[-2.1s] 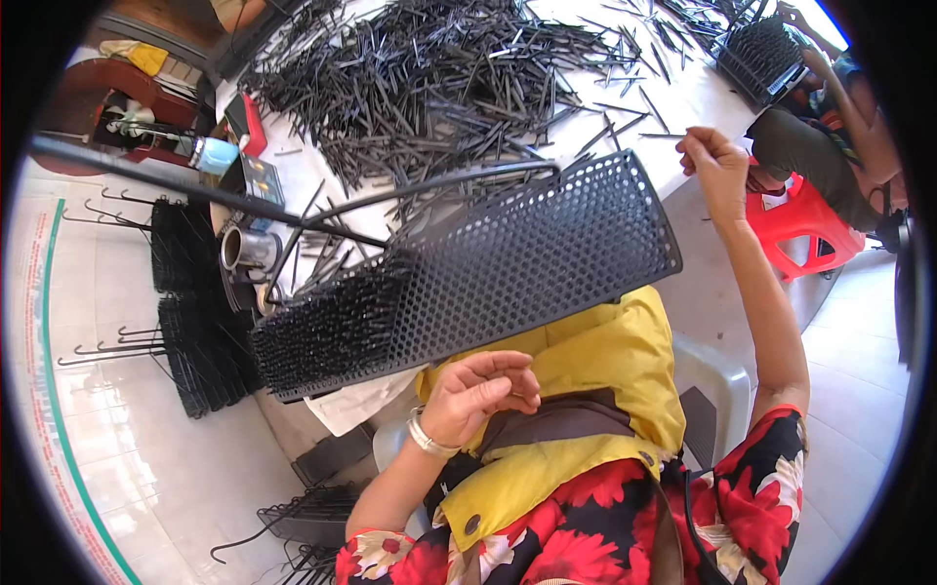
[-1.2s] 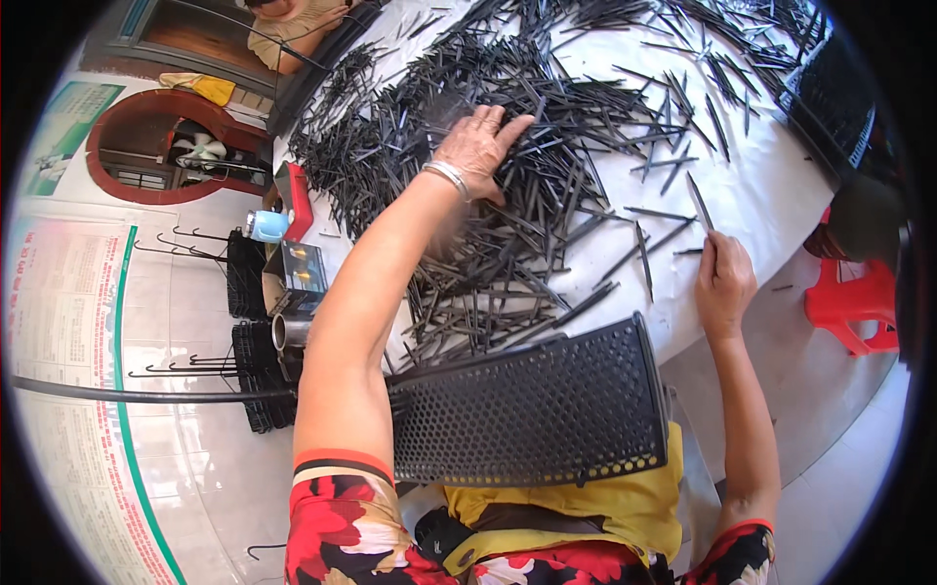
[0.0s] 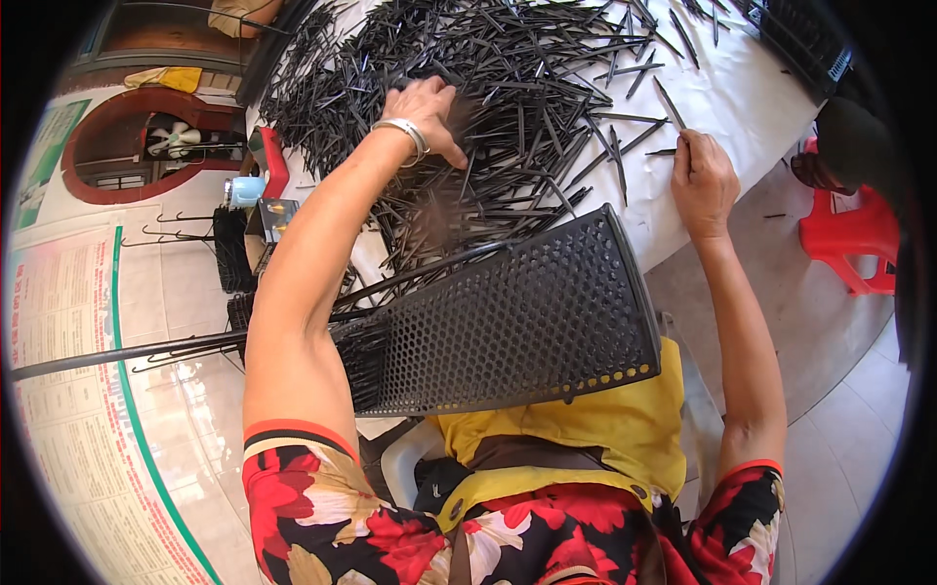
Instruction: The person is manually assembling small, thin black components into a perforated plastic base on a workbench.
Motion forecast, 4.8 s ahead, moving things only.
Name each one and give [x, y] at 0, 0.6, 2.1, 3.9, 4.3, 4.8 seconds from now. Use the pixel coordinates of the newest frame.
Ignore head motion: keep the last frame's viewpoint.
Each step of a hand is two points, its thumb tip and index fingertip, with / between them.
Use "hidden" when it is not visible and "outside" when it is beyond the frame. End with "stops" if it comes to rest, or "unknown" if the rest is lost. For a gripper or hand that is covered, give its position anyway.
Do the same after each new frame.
bundle of thin black sticks: hidden hidden [520, 142] [415, 120] [387, 108] [376, 106]
left hand: [458, 164]/[450, 88] [506, 189]/[496, 91] [499, 145]/[497, 121] [404, 78]/[405, 79] [385, 73]/[379, 76] [352, 80]/[352, 86]
right hand: [686, 146]/[685, 139] [686, 135]/[686, 131] [678, 146]/[680, 147] [379, 101]/[407, 86] [404, 135]/[446, 91] [417, 176]/[432, 178]

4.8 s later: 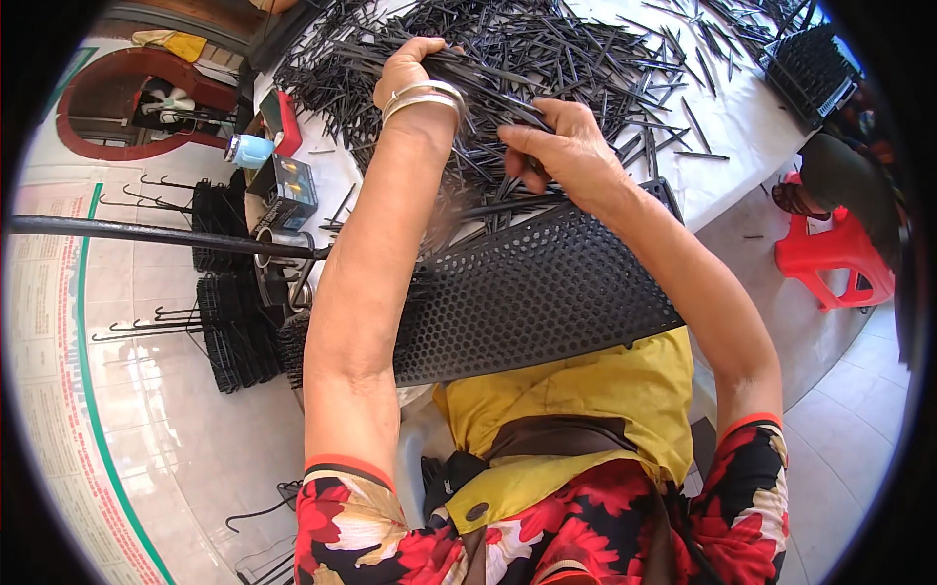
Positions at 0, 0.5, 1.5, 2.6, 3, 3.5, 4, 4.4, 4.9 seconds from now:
bundle of thin black sticks: [447, 70] [460, 76] [553, 250] [474, 398] [481, 395] stops
thin black stick: hidden [570, 84] [632, 298] [435, 249] hidden hidden hidden hidden hidden
thin black stick: hidden hidden hidden hidden [495, 362] [506, 331] [440, 258] [441, 257] hidden
left hand: [434, 39]/[426, 47] [452, 39]/[465, 43] [562, 195]/[571, 192] [493, 424]/[500, 394] [496, 427]/[504, 376] [497, 425]/[505, 390] [507, 421]/[510, 387] [506, 422]/[509, 381] [505, 420]/[507, 397]
right hand: [502, 131]/[507, 139] [571, 83]/[559, 92] [671, 281]/[669, 274] [436, 226]/[430, 215] [451, 244]/[452, 221] [513, 294]/[513, 298] [446, 230]/[440, 222] [452, 254]/[449, 240] [482, 248]/[487, 239]

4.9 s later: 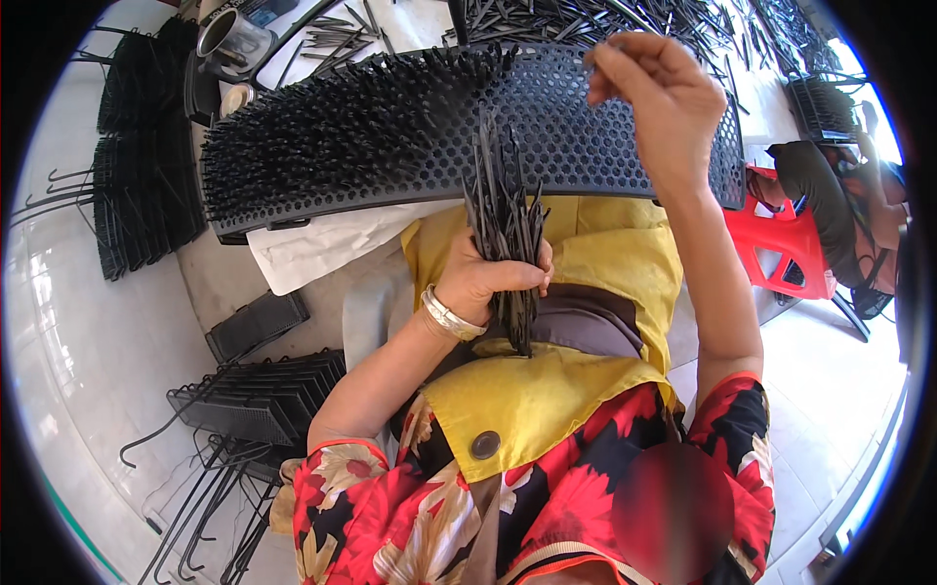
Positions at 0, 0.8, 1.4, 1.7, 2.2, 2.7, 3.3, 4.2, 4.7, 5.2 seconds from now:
thin black stick: [574, 80] [489, 64] hidden hidden hidden hidden hidden hidden hidden hidden
thin black stick: hidden hidden [551, 66] [507, 62] hidden hidden hidden hidden hidden hidden
thin black stick: hidden hidden hidden hidden [506, 140] [537, 74] [470, 80] hidden hidden hidden
thin black stick: hidden hidden hidden hidden hidden hidden hidden [518, 68] [498, 72] hidden
left hand: [541, 274]/[539, 246] [547, 275]/[545, 244] [540, 276]/[535, 230] [544, 283]/[536, 216] [546, 287]/[540, 216] [545, 281]/[539, 218] [551, 280]/[543, 221] [543, 274]/[533, 242] stops
right hand: [597, 54]/[597, 51] [498, 64]/[504, 52] [564, 48]/[573, 35] [518, 41]/[526, 20] [515, 106]/[510, 97] [581, 37]/[578, 34] [487, 75]/[486, 65] [542, 40]/[554, 14] [521, 54]/[532, 27] [499, 88]/[498, 62]

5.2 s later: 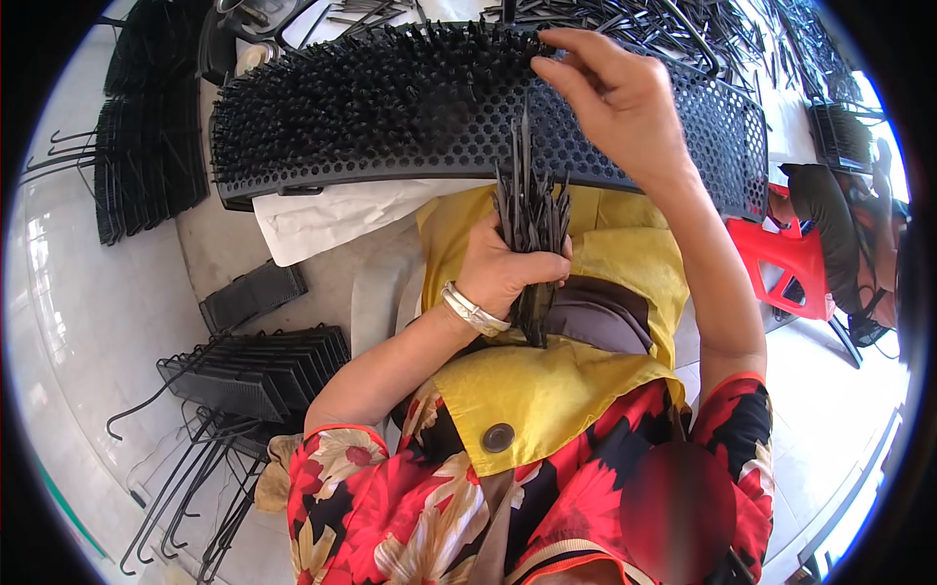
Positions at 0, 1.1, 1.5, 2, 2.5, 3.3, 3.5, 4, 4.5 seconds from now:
bundle of thin black sticks: [533, 237] [538, 238] [544, 246] [541, 245] [539, 246] [549, 252] stops
thin black stick: hidden hidden [538, 169] [548, 56] hidden hidden hidden hidden hidden
right hand: [542, 70]/[544, 44] [525, 66]/[523, 60] [538, 121]/[542, 108] [584, 21]/[592, 11] [553, 88]/[555, 65] [541, 57]/[538, 44] [531, 70]/[516, 55] [547, 151]/[545, 124] [613, 63]/[615, 60]

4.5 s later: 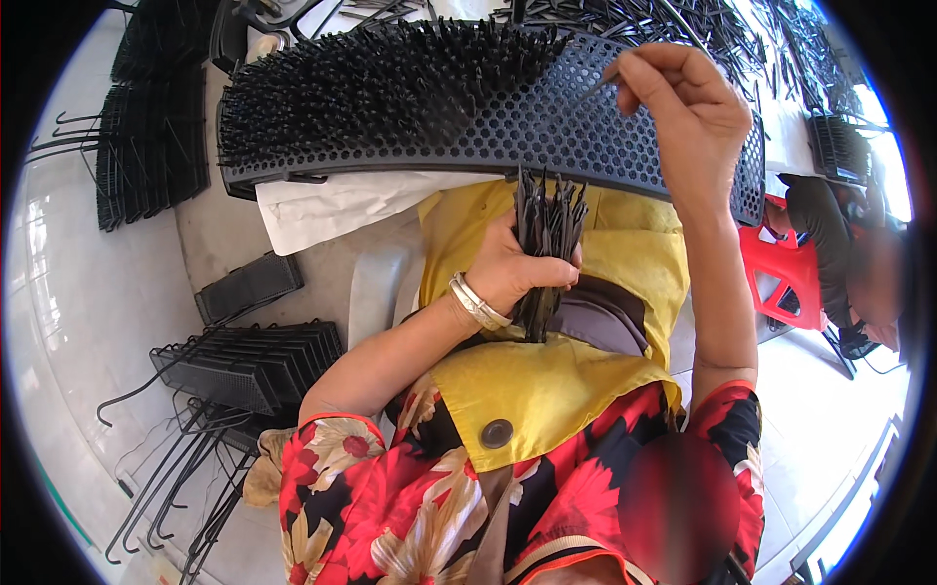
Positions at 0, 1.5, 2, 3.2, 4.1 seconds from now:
bundle of thin black sticks: [546, 249] [545, 250] hidden [556, 267] [513, 253]
thin black stick: hidden [602, 105] [523, 74] hidden hidden
thin black stick: hidden hidden hidden [570, 200] [538, 63]
right hand: [621, 65]/[623, 63] [625, 74]/[624, 60] [545, 43]/[566, 39] [586, 164]/[584, 159] [569, 34]/[569, 25]

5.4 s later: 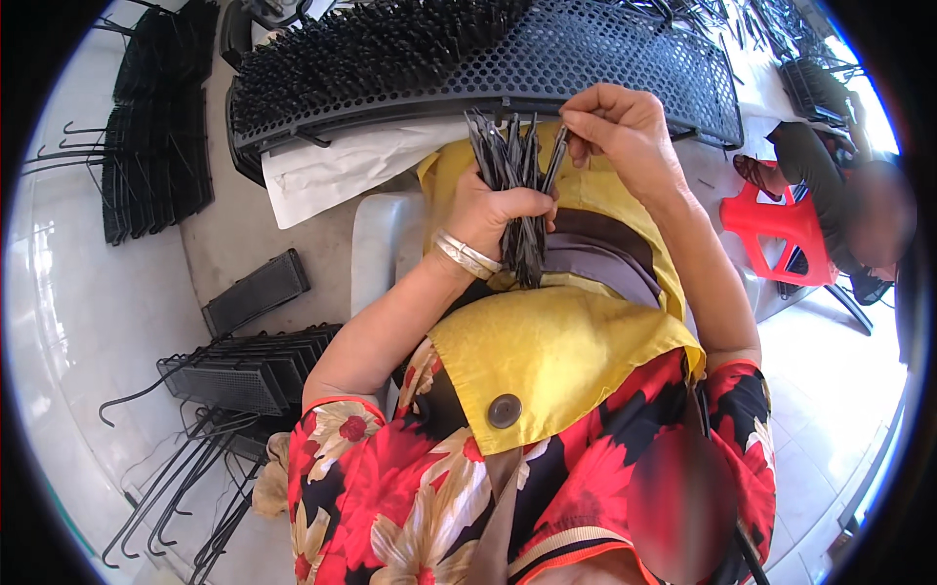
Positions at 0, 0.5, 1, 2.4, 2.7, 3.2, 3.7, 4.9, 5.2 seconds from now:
bundle of thin black sticks: [515, 193] [507, 190] [478, 192] [481, 199] [482, 198] [485, 198] stops
thin black stick: [556, 155] [540, 153] [554, 69] hidden hidden hidden hidden hidden hidden
left hand: [549, 203]/[546, 174] [538, 191]/[529, 173] [505, 189]/[497, 178] [512, 196]/[503, 182] stops
right hand: [566, 116]/[563, 120] [548, 147]/[550, 134] [572, 39]/[576, 33] [482, 0]/[495, 4] [483, 4]/[497, 5] [482, 13]/[495, 12] [478, 12]/[492, 8] outside outside

